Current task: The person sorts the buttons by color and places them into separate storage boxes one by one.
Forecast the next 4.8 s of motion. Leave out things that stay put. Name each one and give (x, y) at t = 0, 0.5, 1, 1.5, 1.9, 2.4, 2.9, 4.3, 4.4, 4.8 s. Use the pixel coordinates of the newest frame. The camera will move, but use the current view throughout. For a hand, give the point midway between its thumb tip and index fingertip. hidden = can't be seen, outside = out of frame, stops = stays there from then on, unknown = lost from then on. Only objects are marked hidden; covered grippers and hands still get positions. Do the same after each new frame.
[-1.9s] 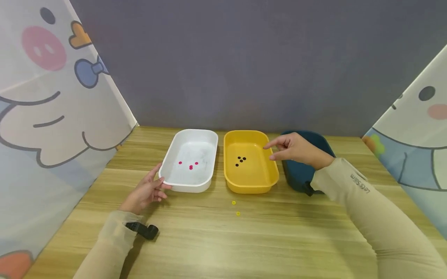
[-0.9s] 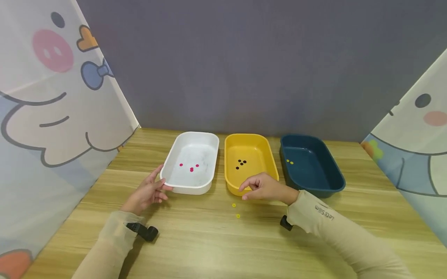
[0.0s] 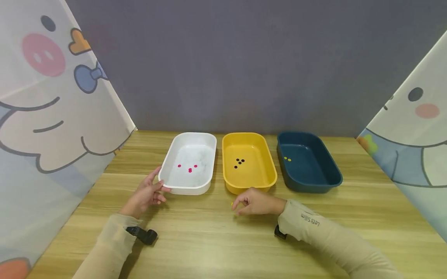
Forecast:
small yellow button: (236, 215) (238, 215) (239, 215) (238, 215) (239, 218) (239, 217) (239, 217) (244, 203) (244, 205) (246, 195)
right hand: (234, 218) (235, 221) (239, 221) (239, 220) (239, 225) (240, 224) (241, 223) (252, 210) (251, 209) (249, 198)

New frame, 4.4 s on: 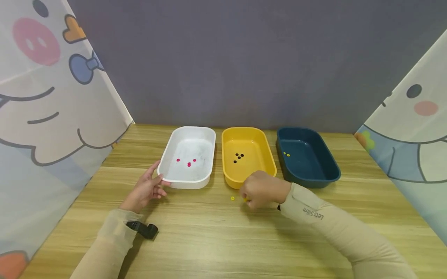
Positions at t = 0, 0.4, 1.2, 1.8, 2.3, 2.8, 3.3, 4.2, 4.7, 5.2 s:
small yellow button: (245, 200) (247, 190) (275, 181) (303, 177) (303, 168) (301, 156) (300, 149) (297, 146) hidden hidden
right hand: (252, 204) (250, 194) (279, 185) (307, 181) (306, 170) (304, 160) (303, 153) (300, 149) (297, 157) (298, 162)

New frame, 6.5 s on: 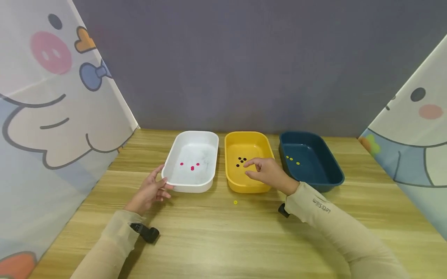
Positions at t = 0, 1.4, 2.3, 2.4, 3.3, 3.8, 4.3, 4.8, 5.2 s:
right hand: (246, 173) (240, 208) (240, 210) (240, 211) (237, 213) (238, 212) (241, 214) (247, 214) (247, 213)

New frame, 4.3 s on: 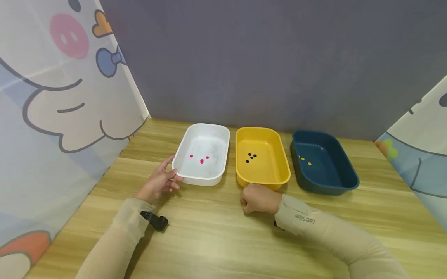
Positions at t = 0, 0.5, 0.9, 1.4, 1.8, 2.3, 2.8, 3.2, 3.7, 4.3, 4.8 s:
small yellow button: hidden hidden hidden hidden hidden hidden hidden (309, 157) (329, 152) (319, 139) (314, 139)
right hand: (250, 211) (256, 212) (257, 210) (256, 209) (258, 208) (264, 189) (277, 174) (311, 167) (334, 157) (325, 141) (321, 140)

